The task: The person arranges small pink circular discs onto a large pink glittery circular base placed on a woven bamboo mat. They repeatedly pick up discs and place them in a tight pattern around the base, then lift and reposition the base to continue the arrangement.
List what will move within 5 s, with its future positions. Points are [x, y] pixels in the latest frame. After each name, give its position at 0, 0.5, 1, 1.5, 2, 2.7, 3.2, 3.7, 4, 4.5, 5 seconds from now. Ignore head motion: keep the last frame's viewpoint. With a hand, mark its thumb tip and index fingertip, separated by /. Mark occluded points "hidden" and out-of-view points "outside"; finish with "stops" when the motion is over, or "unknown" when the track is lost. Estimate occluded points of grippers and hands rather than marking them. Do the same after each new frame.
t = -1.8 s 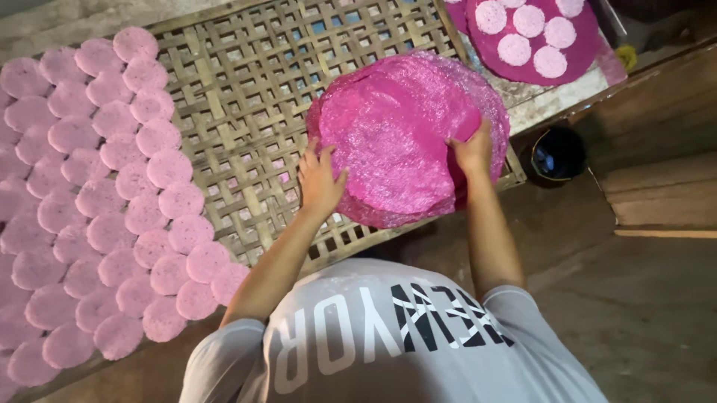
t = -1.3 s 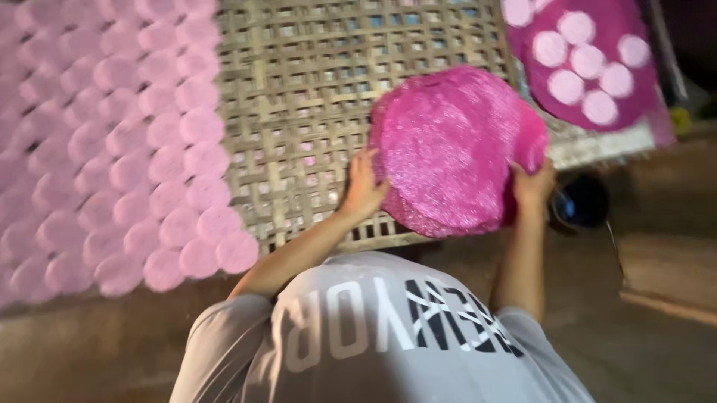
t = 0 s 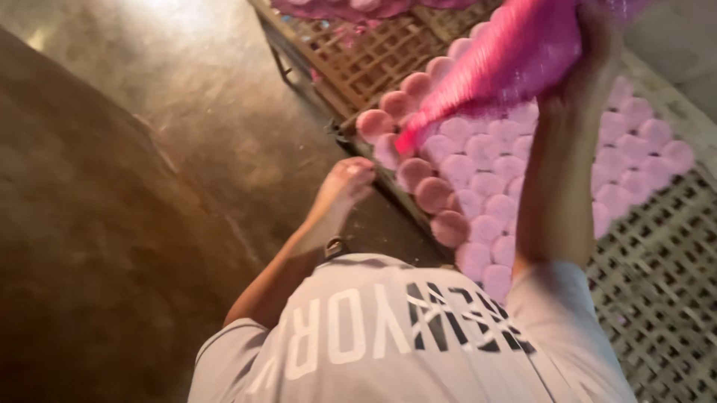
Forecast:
pink mesh sheet: [515, 62] [372, 37] [415, 85] [415, 85] [415, 85] [415, 85] [429, 79] [424, 125] [405, 66] stops
stack of pink mesh sheets: [423, 205] [328, 99] [360, 132] [360, 132] [360, 132] [360, 132] [369, 97] [361, 124] [363, 138] stops
round magenta mesh sheet: hidden hidden [462, 24] [406, 36] [407, 75] [463, 35] [463, 14] [469, 1] [469, 1] [459, 21] [512, 46]
pink disc: hidden hidden hidden hidden hidden [510, 13] outside outside outside [505, 20] [576, 55]
pink disc: hidden hidden hidden hidden hidden outside outside outside outside [479, 3] [542, 28]
pink disc: hidden hidden hidden hidden hidden [443, 31] [463, 5] [463, 5] [463, 5] [456, 27] [511, 40]
pink disc: hidden hidden hidden hidden hidden [484, 55] [496, 35] [496, 35] [496, 35] [488, 49] [560, 73]
pink disc: hidden hidden hidden hidden hidden [445, 70] [464, 58] [464, 58] [464, 58] [458, 73] [514, 91]
pink disc: hidden hidden hidden hidden hidden [411, 50] [435, 37] [435, 37] [435, 37] [430, 56] [477, 62]
left hand: [358, 175]/[363, 166] [265, 155]/[269, 147] [340, 100]/[341, 93] [339, 37]/[338, 35] [349, 53]/[350, 47] outside outside [388, 17]/[396, 6] outside outside outside
right hand: [592, 13]/outside [441, 50]/[444, 45] [428, 31]/[438, 26] outside [464, 58]/[478, 56] [512, 57]/[524, 56] [482, 100]/[501, 103] [465, 180]/[488, 177] [501, 97]/[519, 96] [500, 67]/[509, 74] [565, 106]/[566, 104]

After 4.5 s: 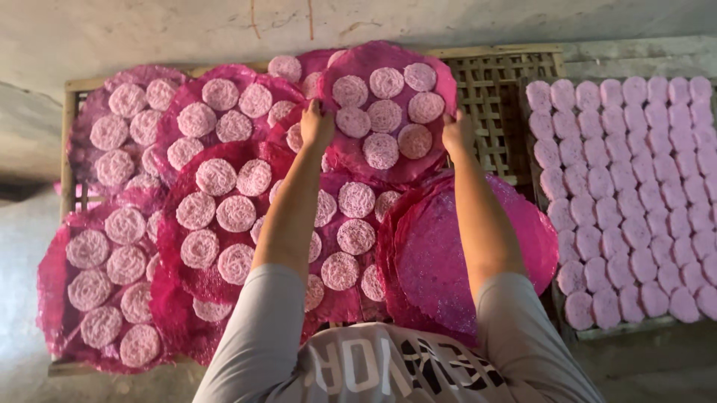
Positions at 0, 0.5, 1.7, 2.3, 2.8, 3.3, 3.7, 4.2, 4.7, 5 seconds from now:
round magenta mesh sheet: [384, 112] [473, 131] outside outside stops
pink disc: [419, 76] [537, 89] outside outside outside outside outside stops
pink disc: [387, 82] [480, 87] outside outside outside [707, 221] outside outside outside outside
pink disc: [350, 91] [460, 66] outside outside outside outside outside outside outside outside
pink disc: [353, 121] [456, 110] outside outside outside outside outside outside outside outside
pink disc: [384, 115] [468, 126] outside outside stops
pink disc: [426, 107] [535, 115] outside outside stops
pink disc: [414, 141] [502, 154] outside outside stops
pink disc: [381, 150] [449, 161] outside outside stops
left hand: [330, 105]/[321, 97] [403, 57]/[398, 31] outside outside outside [663, 214]/[657, 206] outside [691, 267]/[682, 246] outside [680, 300]/[680, 275]
right hand: [445, 107]/[455, 104] [557, 127]/[553, 120] outside outside outside [667, 91]/[672, 81] [690, 138]/[681, 141] [687, 99]/[702, 84] outside/[705, 150] outside

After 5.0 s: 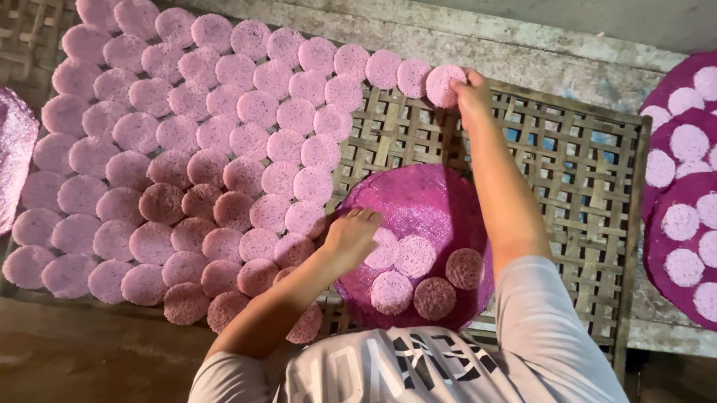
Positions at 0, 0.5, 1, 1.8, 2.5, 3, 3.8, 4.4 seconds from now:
pink disc: [381, 247] [370, 164] [481, 88] [479, 95] stops
pink disc: [413, 255] [413, 255] [420, 250] [479, 143] [504, 92] [474, 99] stops
pink disc: [465, 268] [465, 268] [465, 268] [465, 268] [468, 259] [498, 225] [507, 98] [495, 108]
pink disc: [434, 298] [434, 298] [434, 298] [434, 298] [434, 298] [434, 298] [417, 283] [523, 141]
left hand: [378, 244]/[380, 222] [378, 176]/[374, 154] [416, 253]/[420, 228] [478, 168]/[466, 144] [453, 255]/[460, 239] [492, 244]/[488, 217] [413, 282]/[416, 268] [428, 248]/[436, 217]
right hand: [454, 82]/[453, 71] [420, 110]/[414, 117] [485, 92]/[485, 80] [486, 146]/[480, 145] [504, 121]/[518, 101] [510, 228]/[492, 223] [511, 100]/[527, 93] [523, 140]/[529, 130]

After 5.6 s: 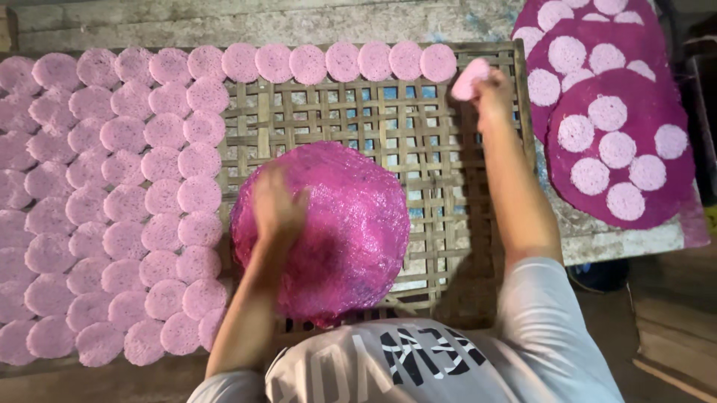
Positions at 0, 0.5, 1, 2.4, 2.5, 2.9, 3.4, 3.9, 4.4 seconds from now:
round magenta mesh sheet: [322, 229] [308, 234] [25, 255] [63, 250] stops
pink disc: [470, 78] [457, 60] [453, 50] stops
pink disc: hidden hidden [317, 210] [481, 48] stops
pink disc: hidden hidden [286, 195] [319, 173] [323, 155] [275, 102] [227, 108] [225, 94] [225, 94]
pink disc: hidden hidden [276, 187] [276, 187] [276, 187] [307, 184] [304, 189] [298, 104] [271, 96]
pink disc: hidden hidden [267, 232] [267, 232] [267, 232] [267, 232] [267, 232] [267, 232] [310, 227]
left hand: [307, 191]/[288, 166] [226, 212]/[217, 202] outside [322, 171]/[316, 162] [328, 167]/[318, 153] [293, 197]/[280, 175] [289, 191]/[283, 179] [284, 198]/[272, 175] [293, 231]/[292, 219]
right hand: [469, 81]/[475, 69] [469, 62]/[485, 38] [317, 227]/[315, 206] [412, 79]/[404, 96] [361, 125]/[349, 146] [285, 98]/[281, 85] [251, 101]/[252, 83] [292, 101]/[288, 87] [279, 106]/[279, 88]

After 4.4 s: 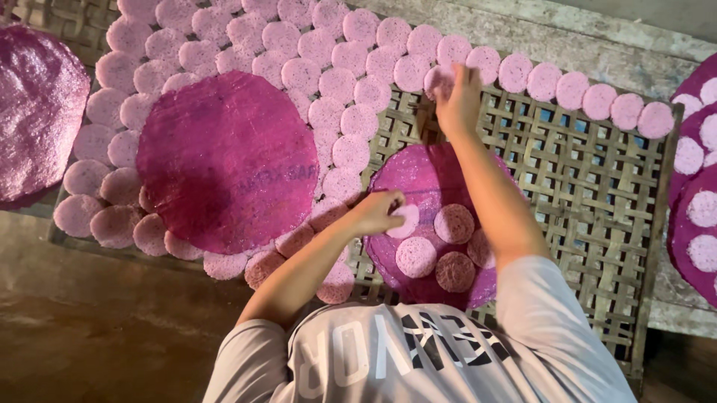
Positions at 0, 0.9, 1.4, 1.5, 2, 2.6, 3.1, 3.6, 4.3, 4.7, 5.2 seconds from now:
pink disc: [438, 83] [458, 77] stops
pink disc: [402, 219] [469, 79] [496, 86] stops
pink disc: [454, 223] [456, 219] [492, 140] [496, 131] [497, 101] [532, 95] stops
pink disc: [416, 256] [416, 256] [416, 256] [416, 256] [422, 270] [516, 124] [523, 100] [536, 102] stops
pink disc: [482, 249] [482, 249] [482, 249] [482, 249] [482, 249] [482, 249] [478, 244] [537, 149] [554, 94] stops
pink disc: [455, 272] [455, 272] [455, 272] [455, 272] [455, 272] [455, 272] [455, 272] [455, 272] [455, 272] [422, 270] [479, 219]
left hand: [400, 219]/[401, 207] [445, 223]/[444, 203] [481, 165]/[475, 146] [476, 186]/[474, 164] [412, 264]/[416, 251] [490, 202]/[493, 179] [472, 240]/[475, 229] [521, 139]/[520, 122] [493, 192]/[508, 177] [397, 268]/[413, 245] [459, 216]/[469, 201]
right hand: [436, 94]/[447, 78] [468, 80]/[481, 62] [488, 146]/[482, 139] [493, 132]/[491, 122] [492, 102]/[507, 87] [511, 128]/[514, 117] [516, 115]/[534, 102] [541, 152]/[540, 137] [533, 175]/[541, 164] [430, 282]/[431, 258] [495, 214]/[487, 204]

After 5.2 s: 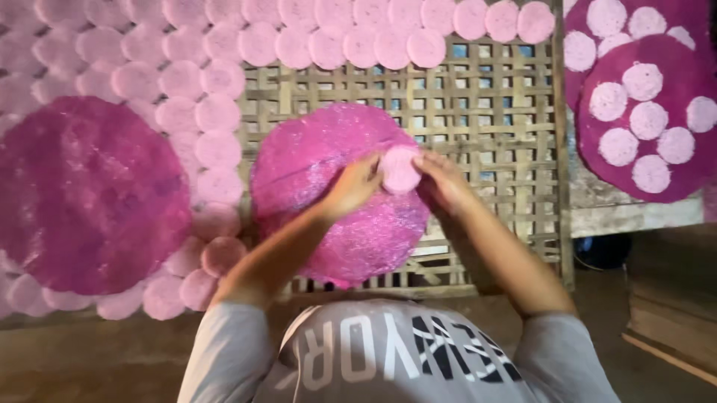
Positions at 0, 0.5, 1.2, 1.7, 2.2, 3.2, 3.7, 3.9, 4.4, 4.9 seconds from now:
round magenta mesh sheet with stripes: [339, 193] [339, 193] [368, 146] [110, 171] [134, 141] stops
pink disc: [400, 168] [449, 58] [470, 14] stops
pink disc: hidden hidden hidden [385, 129] [400, 103] [527, 20] [503, 8] stops
pink disc: hidden hidden hidden [402, 165] [413, 142] [436, 94] [441, 143] [485, 102] [528, 15] outside
pink disc: hidden hidden hidden [335, 124] [335, 124] [335, 124] [335, 124] [335, 124] [333, 125] [365, 96]
left hand: [383, 171]/[389, 153] [436, 60]/[431, 50] [322, 103]/[316, 85] [22, 185]/[9, 180] [385, 118]/[387, 90] [434, 97]/[438, 76] [438, 157]/[435, 136] [432, 127]/[425, 104] [321, 122]/[316, 108] [364, 107]/[354, 95]
right hand: [418, 158]/[408, 151] [455, 58]/[461, 47] [463, 94]/[480, 73] [430, 123]/[439, 107] [414, 101]/[412, 100] [518, 37]/[535, 14] [458, 145]/[440, 143] [499, 100]/[497, 90] [529, 21]/[539, 1] [400, 85]/[385, 91]

